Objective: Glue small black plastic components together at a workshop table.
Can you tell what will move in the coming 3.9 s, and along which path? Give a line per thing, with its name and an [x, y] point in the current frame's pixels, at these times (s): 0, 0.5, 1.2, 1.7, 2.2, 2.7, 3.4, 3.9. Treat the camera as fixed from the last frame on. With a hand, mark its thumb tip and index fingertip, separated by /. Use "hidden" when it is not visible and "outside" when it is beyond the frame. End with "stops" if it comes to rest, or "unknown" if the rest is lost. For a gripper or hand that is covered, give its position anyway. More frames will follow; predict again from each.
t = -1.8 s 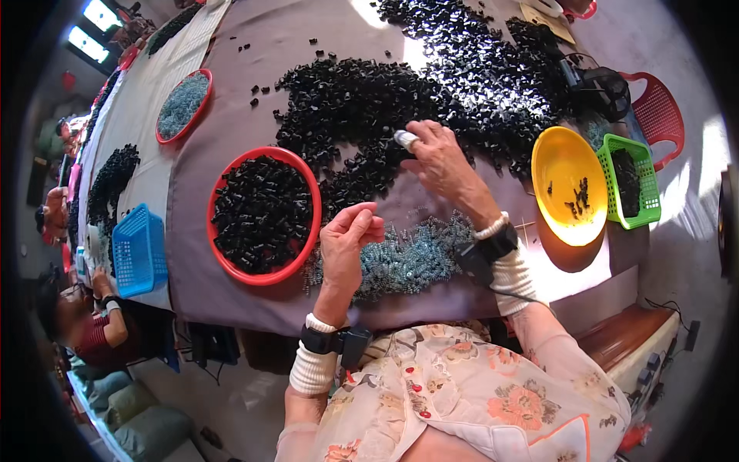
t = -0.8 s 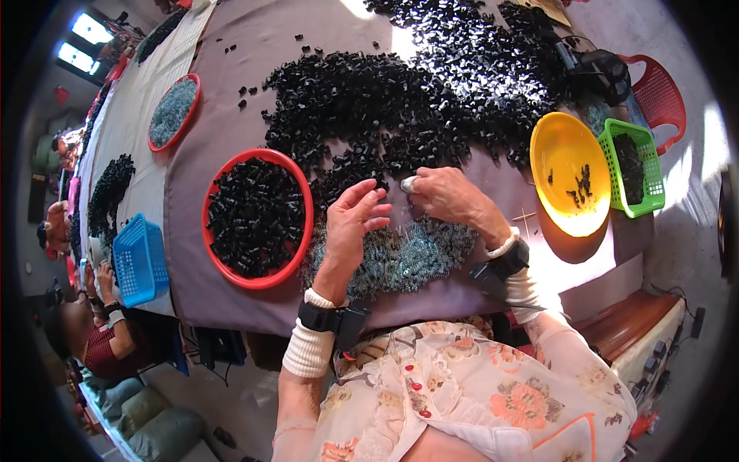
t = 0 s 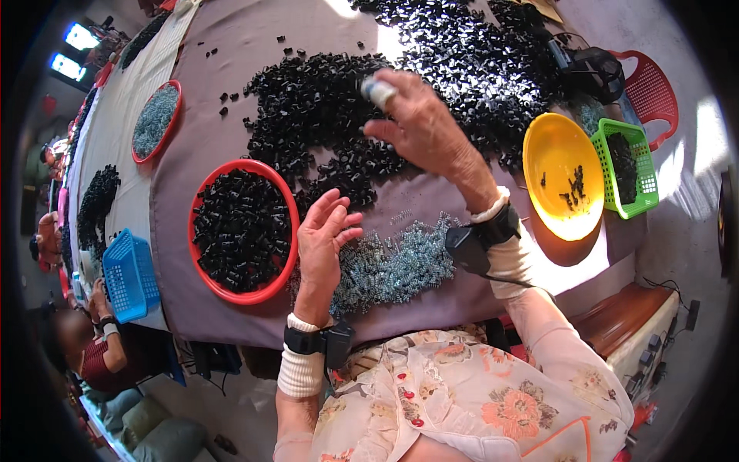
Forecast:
left hand: [338, 206]/[335, 191] [352, 219]/[353, 207] [346, 214]/[347, 200] [345, 216]/[345, 202] [345, 216]/[345, 202] [333, 212]/[334, 199] [348, 210]/[343, 195] [264, 213]/[239, 198]
right hand: [369, 126]/[370, 90] [332, 197]/[320, 181] [377, 180]/[372, 175] [358, 175]/[351, 168] [357, 187]/[348, 182] [411, 189]/[406, 179] [387, 192]/[386, 184] [401, 181]/[401, 172]

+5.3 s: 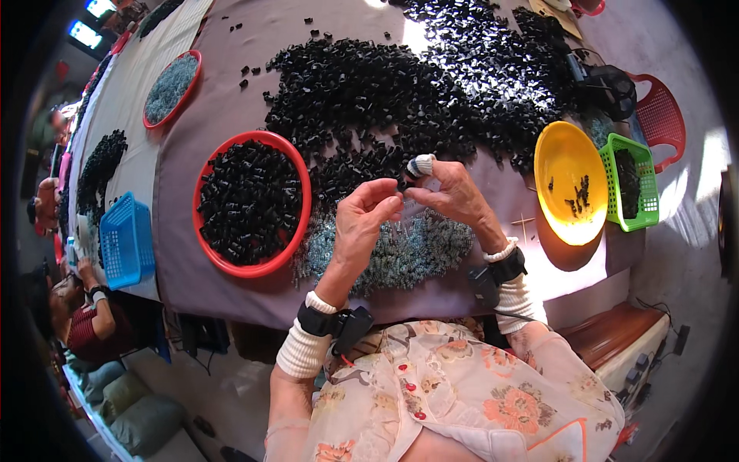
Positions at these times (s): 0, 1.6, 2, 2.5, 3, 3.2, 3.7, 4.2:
small black plastic component: [402, 186] [392, 200] [389, 203] [367, 190] [362, 190] [364, 190] [367, 190] [361, 179]
left hand: [397, 198]/[395, 182] [389, 206]/[392, 191] [388, 209]/[393, 195] [366, 194]/[369, 184] [364, 193]/[366, 184] [365, 195]/[367, 185] [369, 193]/[370, 184] [362, 184]/[365, 172]
right hand: [408, 193]/[408, 176] [400, 201]/[403, 190] [400, 197]/[403, 186] [407, 180]/[402, 171] [397, 180]/[393, 178] [402, 185]/[402, 181] [407, 181]/[407, 173] [392, 183]/[393, 181]

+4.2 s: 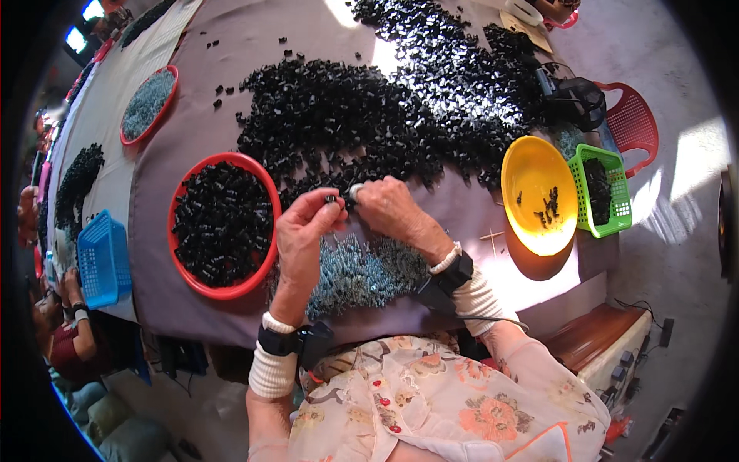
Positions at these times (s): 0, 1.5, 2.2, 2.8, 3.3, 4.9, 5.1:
small black plastic component: [331, 200] [356, 202] [363, 201] [362, 206] [360, 198] hidden hidden
small black plastic component: [349, 202] [362, 199] [370, 197] [368, 203] [364, 195] hidden hidden
left hand: [332, 205]/[335, 192] [359, 207]/[358, 190] [365, 208]/[364, 192] [359, 215]/[361, 199] [359, 206]/[360, 191] [232, 224]/[256, 222] [274, 236]/[300, 230]
right hand: [362, 202]/[363, 200] [369, 206]/[372, 195] [380, 205]/[381, 199] [385, 211]/[382, 209] [374, 211]/[377, 194] [391, 199]/[393, 190] [391, 200]/[394, 194]

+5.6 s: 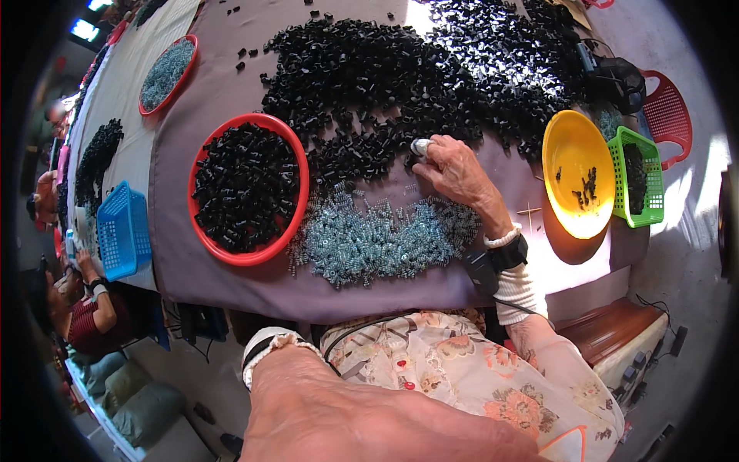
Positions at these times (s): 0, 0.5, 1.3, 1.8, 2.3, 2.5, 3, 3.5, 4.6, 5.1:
small black plastic component: hidden hidden hidden hidden hidden hidden hidden [410, 164] [386, 178] [399, 190]
left hand: outside/[514, 459] outside/[482, 447] [292, 248]/[291, 213] [296, 172]/[320, 187] [322, 169]/[335, 168] [321, 171]/[332, 167] [354, 170]/[365, 170] [405, 176]/[403, 160] [387, 184]/[388, 170] [399, 196]/[401, 182]
right hand: [417, 168]/[421, 155] [415, 170]/[422, 157] [424, 168]/[430, 157] [412, 167]/[411, 157] [421, 168]/[426, 159] [423, 169]/[429, 162] [423, 164]/[426, 155] [414, 170]/[414, 164] [404, 176]/[408, 168] [410, 188]/[406, 175]

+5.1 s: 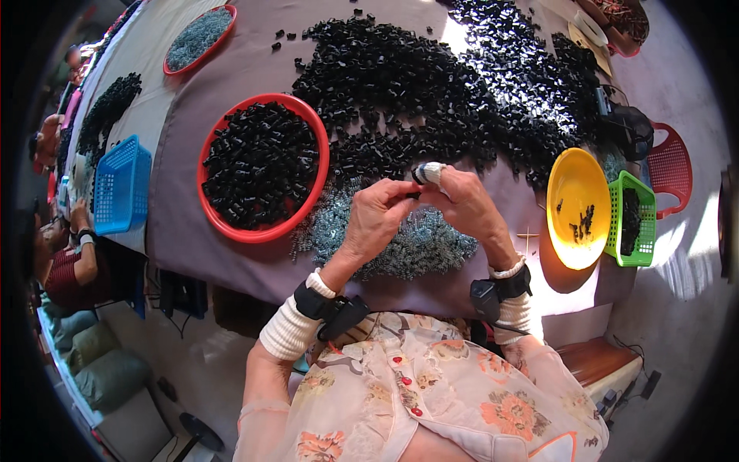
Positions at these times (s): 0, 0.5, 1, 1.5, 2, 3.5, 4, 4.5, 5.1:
small black plastic component: [412, 195] [418, 198] [408, 192] [370, 169] [361, 145] [373, 164] [356, 159] [375, 165] [387, 168]
left hand: [411, 201]/[415, 188] [416, 204]/[420, 190] [406, 198]/[409, 188] [371, 170]/[375, 164] [360, 146]/[362, 139] [372, 168]/[376, 158] [355, 162]/[359, 154] [371, 170]/[374, 159] [389, 174]/[392, 163]
right hand: [423, 195]/[422, 181] [427, 197]/[425, 181] [429, 183]/[435, 169] [433, 148]/[431, 129] [394, 182]/[391, 156] [431, 156]/[434, 154] [440, 174]/[444, 170] [450, 176]/[449, 170] [437, 183]/[439, 177]

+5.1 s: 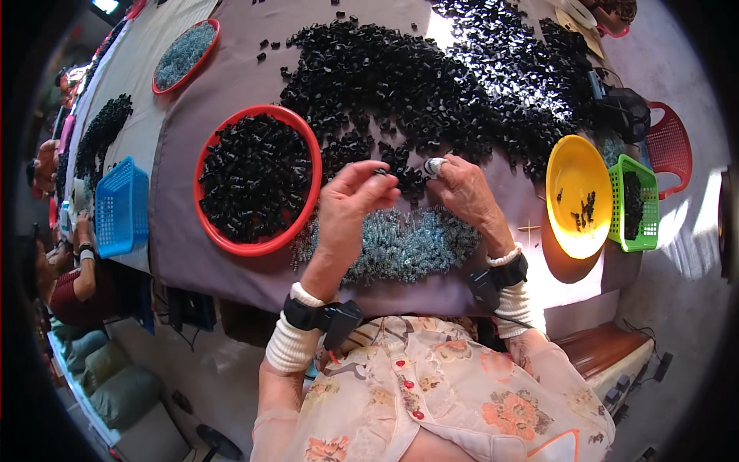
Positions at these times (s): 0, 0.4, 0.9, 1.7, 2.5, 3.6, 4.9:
small black plastic component: [380, 172] [397, 167] [421, 199] [381, 185] [395, 176] [393, 170] [399, 174]
small black plastic component: hidden hidden hidden hidden [422, 174] [404, 172] [408, 170]
left hand: [383, 178]/[385, 166] [396, 170]/[400, 163] [417, 201]/[423, 195] [382, 189]/[385, 177] [396, 181]/[399, 171] [395, 175]/[396, 163] [401, 180]/[403, 164]
right hand: [433, 182]/[435, 175] [436, 181]/[437, 173] [437, 187]/[439, 174] [425, 183]/[428, 175] [424, 182]/[428, 173] [408, 183]/[412, 168] [412, 180]/[416, 167]

